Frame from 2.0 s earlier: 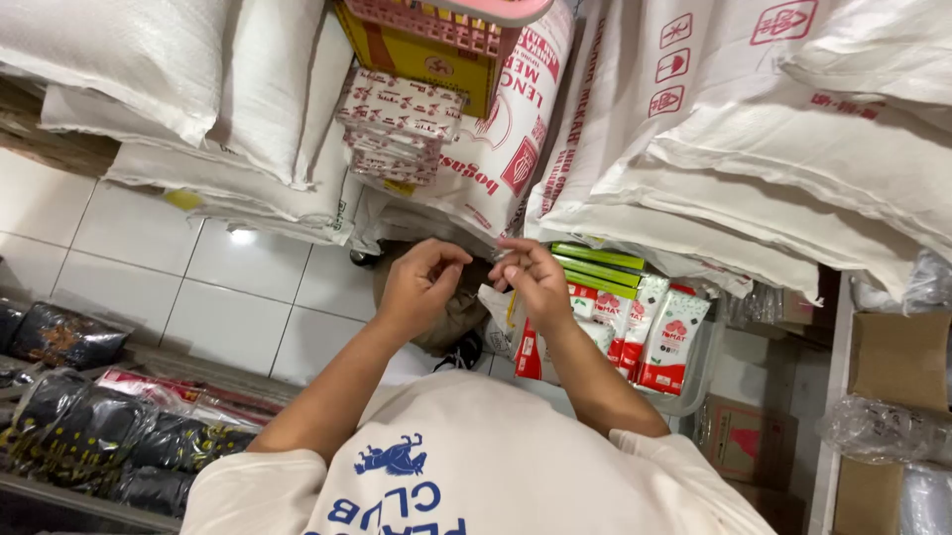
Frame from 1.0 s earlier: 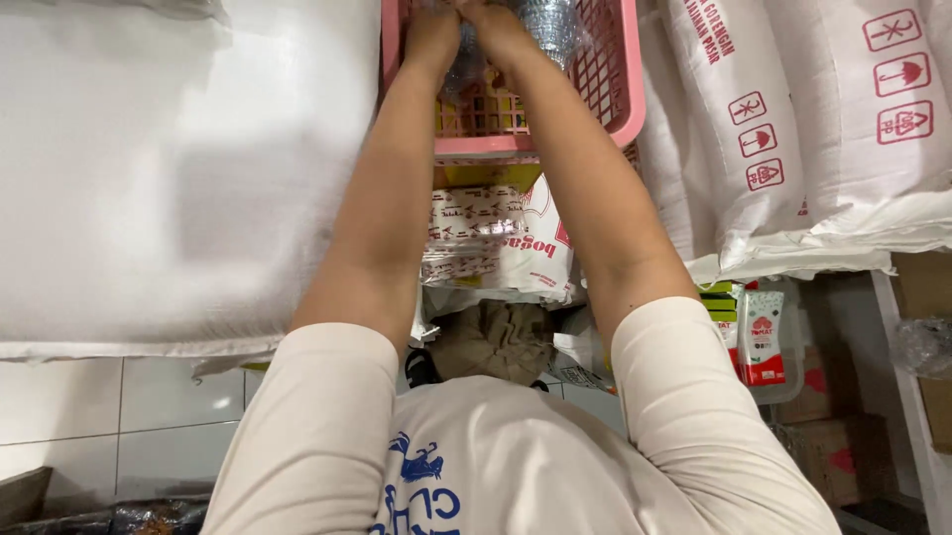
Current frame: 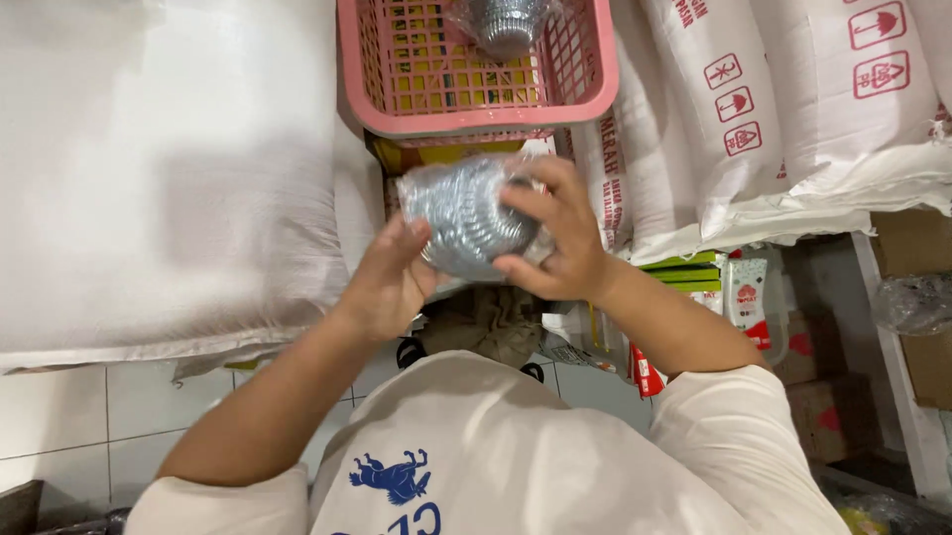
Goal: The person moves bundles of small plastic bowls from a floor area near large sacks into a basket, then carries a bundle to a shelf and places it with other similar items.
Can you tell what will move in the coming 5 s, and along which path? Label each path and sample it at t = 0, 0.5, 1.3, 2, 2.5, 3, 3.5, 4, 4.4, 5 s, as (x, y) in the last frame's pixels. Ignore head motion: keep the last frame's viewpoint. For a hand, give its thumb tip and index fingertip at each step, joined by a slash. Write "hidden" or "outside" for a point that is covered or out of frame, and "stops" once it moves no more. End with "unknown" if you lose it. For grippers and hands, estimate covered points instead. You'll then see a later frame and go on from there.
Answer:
wrapped stack of silvery bowls: (470, 217) (508, 284) (511, 287) (498, 313) (505, 306) (550, 314) (653, 358) (708, 432) (718, 403) (708, 398)
left hand: (424, 220)/(449, 186) (485, 289)/(487, 255) (484, 285)/(492, 256) (465, 265)/(487, 272) (480, 268)/(497, 273) (513, 276)/(536, 274) (630, 317)/(649, 326) (706, 395)/(707, 394) (700, 361)/(707, 367) (684, 357)/(685, 364)
right hand: (498, 260)/(507, 188) (530, 285)/(525, 264) (570, 280)/(533, 243) (524, 272)/(499, 258) (493, 338)/(494, 293) (569, 357)/(576, 293) (698, 373)/(682, 339) (731, 403)/(713, 385) (755, 409)/(734, 381) (749, 393)/(737, 370)

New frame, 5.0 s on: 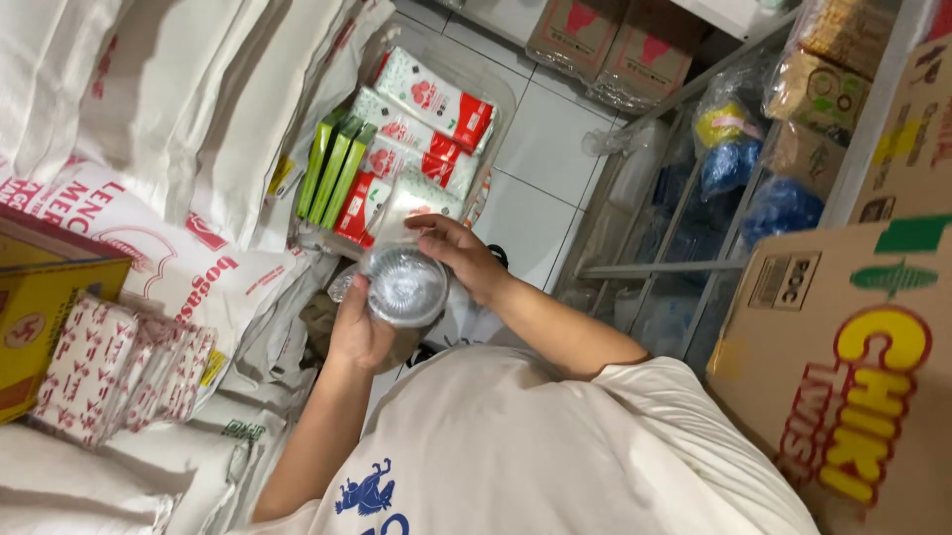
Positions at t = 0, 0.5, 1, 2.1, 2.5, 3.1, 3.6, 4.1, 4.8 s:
wrapped stack of silvery bowls: (405, 285) (515, 97) (604, 21) outside outside outside outside outside hidden
left hand: (356, 276)/(388, 259) (475, 80)/(495, 81) outside/(591, 4) outside outside outside outside outside outside
right hand: (423, 244)/(407, 227) (540, 47)/(521, 47) outside outside outside outside outside outside outside

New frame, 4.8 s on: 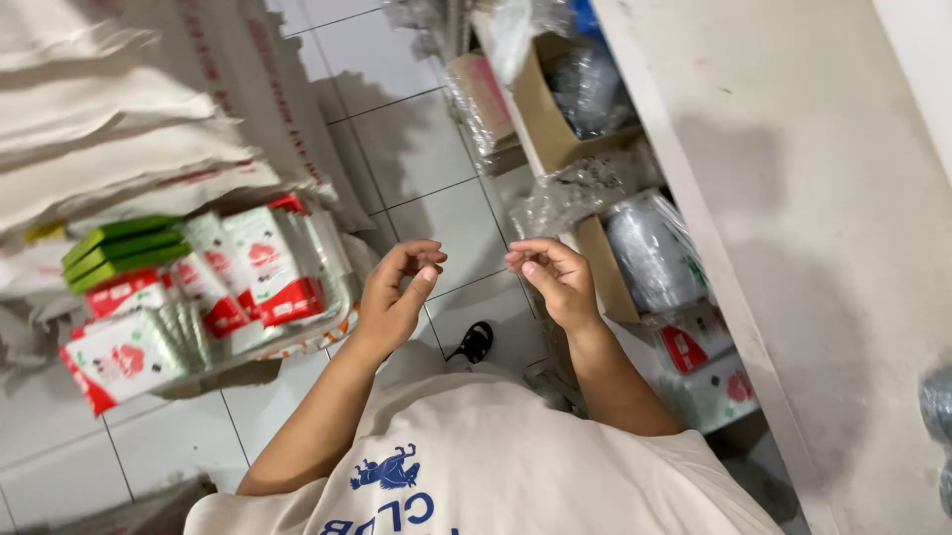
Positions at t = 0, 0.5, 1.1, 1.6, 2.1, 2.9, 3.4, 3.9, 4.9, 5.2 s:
left hand: (431, 271)/(436, 250) (195, 339)/(206, 318) outside outside outside outside outside unknown
right hand: (527, 267)/(516, 248) (305, 305)/(289, 289) (87, 342)/(63, 337) outside outside outside outside outside outside outside

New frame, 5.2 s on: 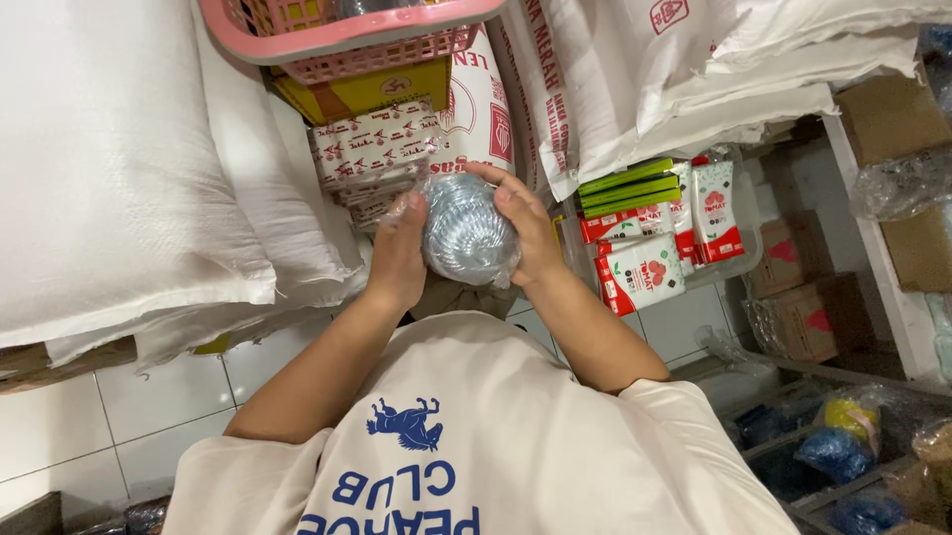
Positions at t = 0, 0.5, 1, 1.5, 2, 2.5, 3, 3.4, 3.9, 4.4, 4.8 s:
wrapped stack of silvery bowls: (469, 227) (479, 224) (439, 205) (442, 210) (497, 205) (696, 268) (802, 336) (814, 310) (892, 275) outside outside
left hand: (413, 200)/(433, 188) (445, 215)/(442, 184) (397, 192)/(431, 181) (400, 212)/(442, 196) (467, 212)/(494, 195) (626, 262)/(633, 248) (728, 321)/(708, 303) (724, 277)/(713, 282) (794, 264)/(769, 251) (914, 251)/(858, 241) outside
right hand: (500, 187)/(468, 166) (494, 197)/(483, 170) (514, 172)/(508, 141) (484, 183)/(482, 173) (500, 223)/(502, 182) (671, 278)/(671, 240) (764, 307)/(738, 292) (777, 300)/(753, 280) (828, 273)/(817, 253) outside outside

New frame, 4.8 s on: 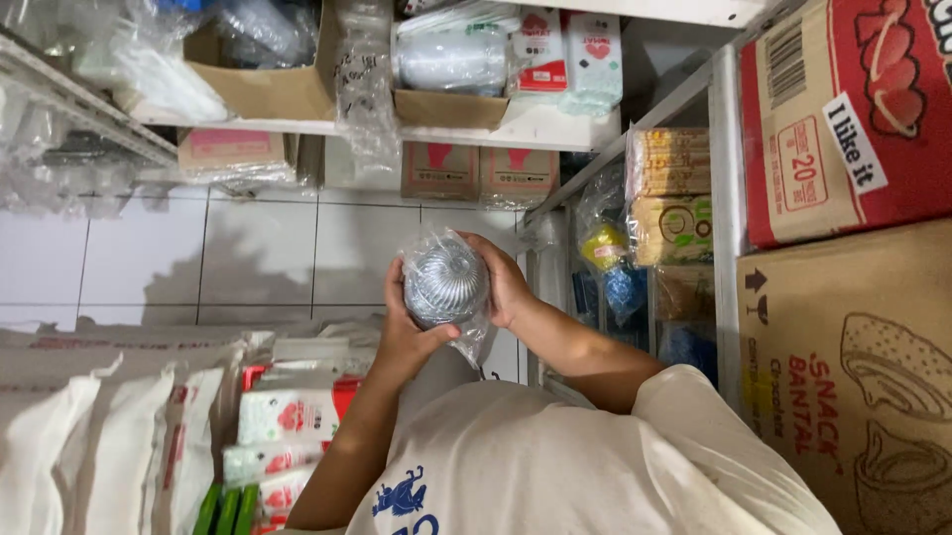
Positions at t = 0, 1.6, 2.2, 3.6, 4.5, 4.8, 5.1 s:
wrapped stack of silvery bowls: (445, 282) outside outside outside hidden hidden hidden
left hand: (455, 329)/(401, 259) outside outside (394, 146)/(380, 123) outside/(292, 531) outside outside

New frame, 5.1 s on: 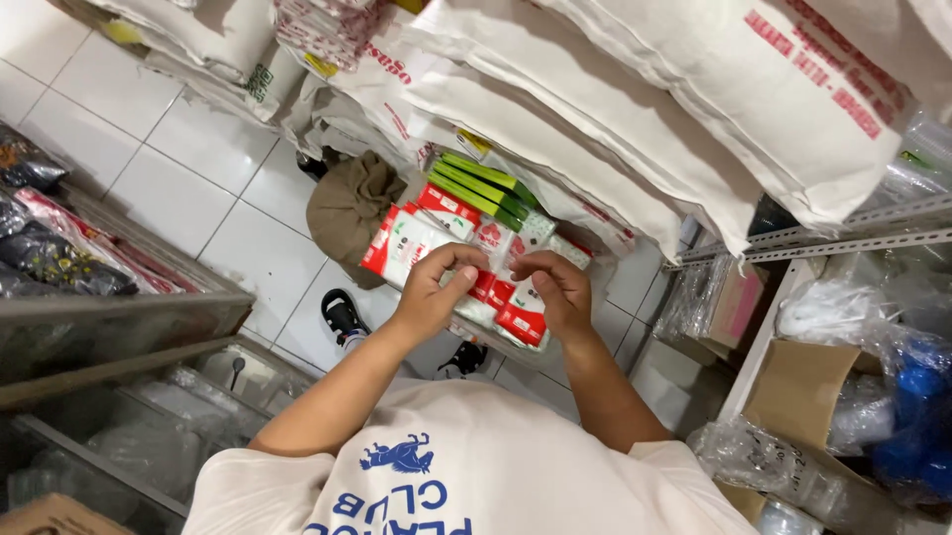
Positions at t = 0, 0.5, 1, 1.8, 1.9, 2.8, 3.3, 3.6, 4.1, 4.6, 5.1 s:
wrapped stack of silvery bowls: hidden hidden hidden outside outside outside outside outside outside (210, 19) (250, 147)
left hand: (470, 275)/(480, 264) (343, 175)/(360, 174) (318, 114)/(337, 118) outside unknown
right hand: (538, 274)/(521, 263) (418, 214)/(409, 203) (379, 151)/(368, 138) outside outside outside outside outside outside outside (292, 130)/(311, 126)

